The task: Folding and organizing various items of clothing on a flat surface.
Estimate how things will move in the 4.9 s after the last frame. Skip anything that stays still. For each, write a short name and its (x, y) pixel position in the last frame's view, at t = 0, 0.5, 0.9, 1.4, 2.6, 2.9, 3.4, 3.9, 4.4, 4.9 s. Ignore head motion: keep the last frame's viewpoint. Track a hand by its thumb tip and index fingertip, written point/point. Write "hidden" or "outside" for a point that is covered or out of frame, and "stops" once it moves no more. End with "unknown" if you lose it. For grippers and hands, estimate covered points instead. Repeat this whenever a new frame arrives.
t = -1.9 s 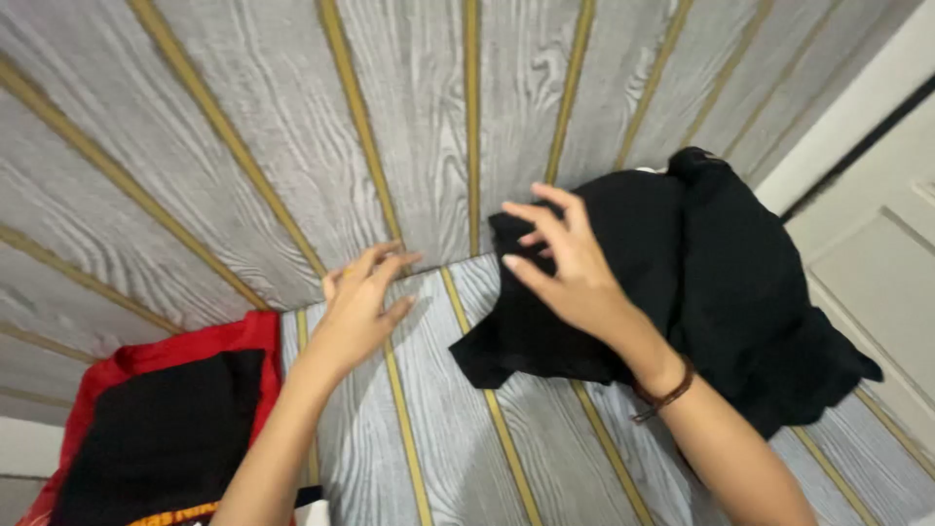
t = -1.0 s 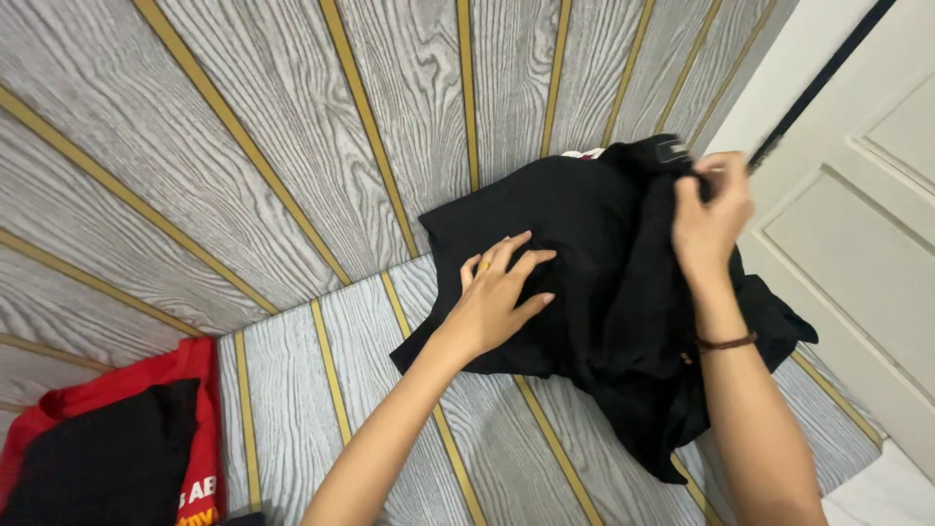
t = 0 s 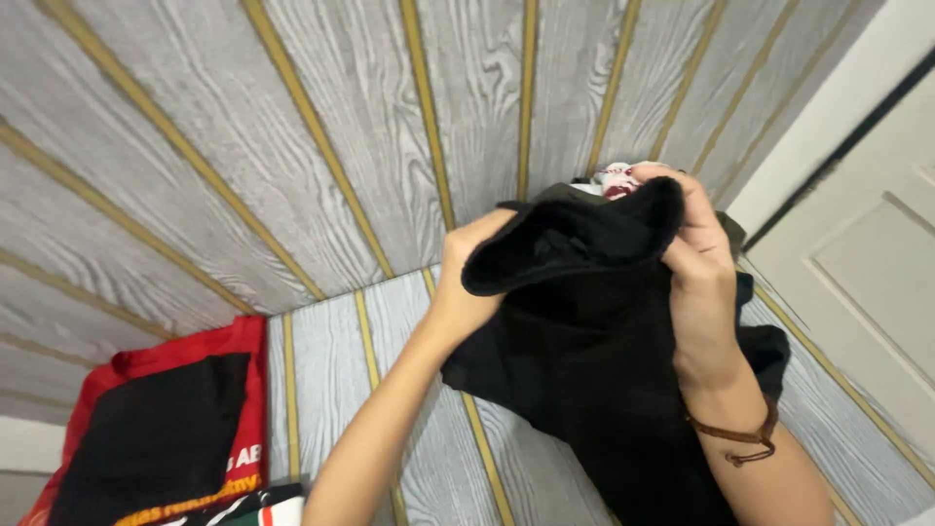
black shorts: (599, 336) (366, 383) (302, 400) (162, 304) (365, 313) (383, 314) (347, 320) (360, 334) (355, 354) (350, 365)
left hand: (524, 247)/(530, 219) (250, 185)/(232, 161) (174, 225)/(171, 192) (222, 254)/(148, 182) (430, 344)/(422, 300) (431, 347)/(435, 298) (419, 313)/(413, 309) (442, 388)/(457, 352) (364, 290)/(382, 273) (349, 279)/(334, 279)
right hand: (644, 218)/(640, 170) (380, 316)/(338, 218) (379, 372)/(393, 346) (422, 182)/(408, 143) (500, 324)/(448, 286) (499, 332)/(463, 286) (453, 349)/(449, 338) (480, 310)/(471, 279) (458, 320)/(463, 293) (459, 268)/(449, 277)

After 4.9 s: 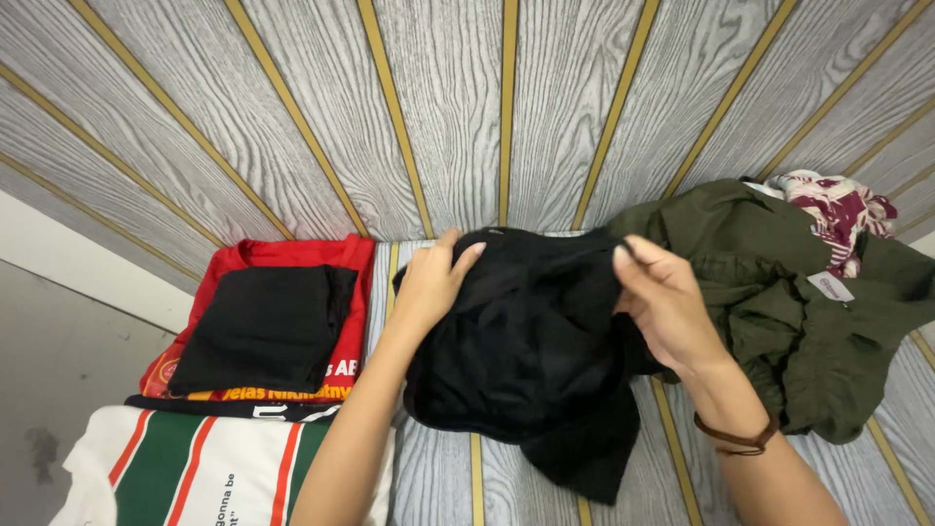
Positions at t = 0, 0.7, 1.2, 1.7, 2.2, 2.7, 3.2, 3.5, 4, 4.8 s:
black shorts: (526, 336) (537, 313) (609, 272) (569, 299) (554, 305) (582, 303) (602, 319) (625, 316) (557, 319) (606, 284)
left hand: (479, 245)/(460, 241) (603, 359)/(583, 305) (461, 299)/(477, 295) (460, 271)/(469, 261) (478, 254)/(477, 261) (452, 287)/(466, 263) (593, 359)/(608, 298) (540, 350)/(563, 309) (556, 334)/(526, 296) (598, 407)/(602, 351)
right hand: (611, 261)/(593, 268) (651, 249)/(639, 234) (816, 203)/(812, 192) (698, 243)/(719, 197) (621, 282)/(618, 262) (757, 222)/(755, 214) (724, 244)/(720, 225) (798, 227)/(788, 210) (611, 333)/(644, 218) (679, 243)/(676, 225)

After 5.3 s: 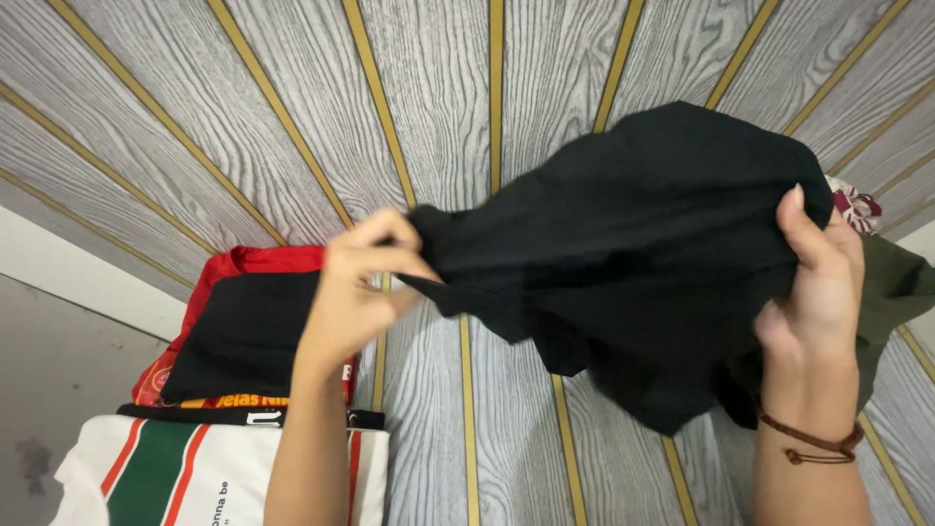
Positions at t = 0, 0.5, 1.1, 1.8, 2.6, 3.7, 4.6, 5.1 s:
black shorts: (636, 248) (573, 327) (583, 327) (572, 333) (549, 311) (581, 328) (561, 321) (558, 330)
left hand: (421, 300)/(437, 278) (379, 236)/(382, 217) (491, 265)/(485, 268) (516, 304)/(496, 265) (457, 268)/(454, 231) (428, 300)/(432, 282) (497, 256)/(515, 260) (487, 247)/(507, 255)
right hand: (793, 195)/(768, 172) (677, 267)/(684, 206) (519, 434)/(501, 362) (559, 304)/(554, 272) (638, 244)/(647, 223) (664, 225)/(660, 227) (559, 306)/(569, 289) (530, 336)/(526, 317)

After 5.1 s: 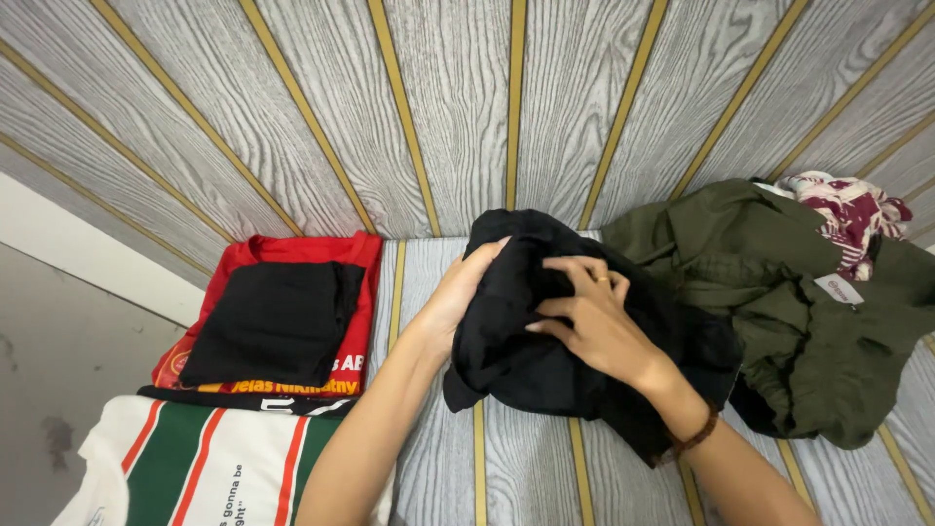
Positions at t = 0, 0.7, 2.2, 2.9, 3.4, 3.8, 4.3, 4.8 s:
black shorts: (570, 329) (510, 286) (514, 327) (548, 310) (531, 328) (540, 332) (548, 331) (566, 298)
left hand: (502, 243)/(522, 252) (375, 192)/(393, 178) (504, 338)/(534, 284) (420, 322)/(477, 299) (523, 320)/(530, 304) (520, 394)/(537, 308) (542, 306)/(536, 285) (426, 253)/(463, 229)
right hand: (541, 334)/(538, 315) (649, 335)/(643, 312) (539, 356)/(534, 339) (683, 241)/(680, 206) (610, 322)/(595, 300) (552, 347)/(547, 301) (632, 229)/(630, 230) (741, 208)/(745, 210)

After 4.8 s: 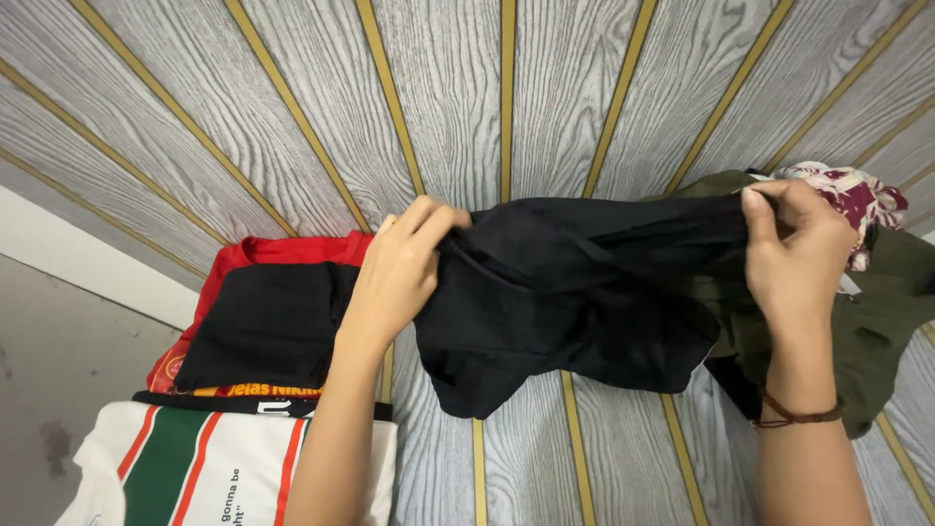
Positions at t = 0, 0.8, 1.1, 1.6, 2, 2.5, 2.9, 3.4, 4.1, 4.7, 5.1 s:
black shorts: (570, 292) (582, 305) (652, 265) (626, 278) (636, 267) (609, 296) (641, 289) (626, 287) (608, 301) (540, 301) (532, 306)
left hand: (427, 250)/(464, 225) (558, 352)/(537, 277) (565, 400)/(576, 319) (539, 303)/(560, 281) (533, 294)/(545, 265) (478, 259)/(485, 235) (460, 298)/(495, 262) (559, 324)/(557, 295) (465, 303)/(481, 293) (376, 241)/(392, 230) (377, 231)/(378, 211)
right hand: (749, 197)/(753, 199) (677, 265)/(684, 233) (825, 208)/(852, 183) (698, 253)/(767, 170) (558, 341)/(578, 298) (727, 265)/(747, 279) (801, 217)/(808, 208) (811, 224)/(784, 197) (763, 297)/(716, 275) (694, 333)/(694, 273) (690, 356)/(699, 316)

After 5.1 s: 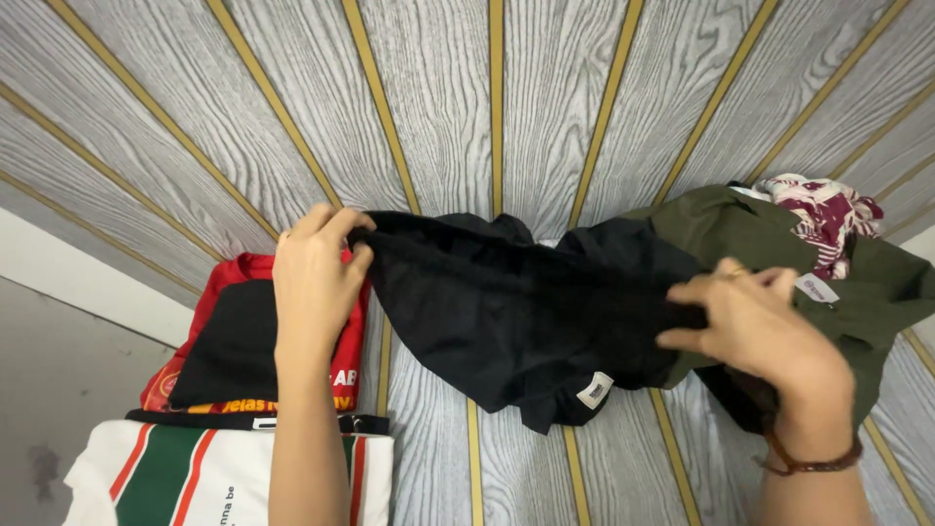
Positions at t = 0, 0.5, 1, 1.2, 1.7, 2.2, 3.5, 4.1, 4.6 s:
black shorts: (519, 314) (527, 307) (511, 342) (509, 356) (519, 364) (520, 366) (505, 316) (484, 328) (482, 342)
left hand: (364, 246)/(365, 226) (355, 231)/(346, 214) (402, 252)/(333, 206) (416, 304)/(358, 185) (427, 298)/(373, 221) (427, 334)/(424, 270) (409, 316)/(380, 241) (392, 300)/(393, 255) (345, 365)/(356, 278)
right hand: (673, 357)/(680, 317) (680, 302)/(706, 249) outside/(457, 471) outside/(437, 499) (578, 284)/(579, 251) (583, 303)/(586, 288) (639, 410)/(632, 315) (607, 417)/(597, 339) (744, 423)/(683, 366)

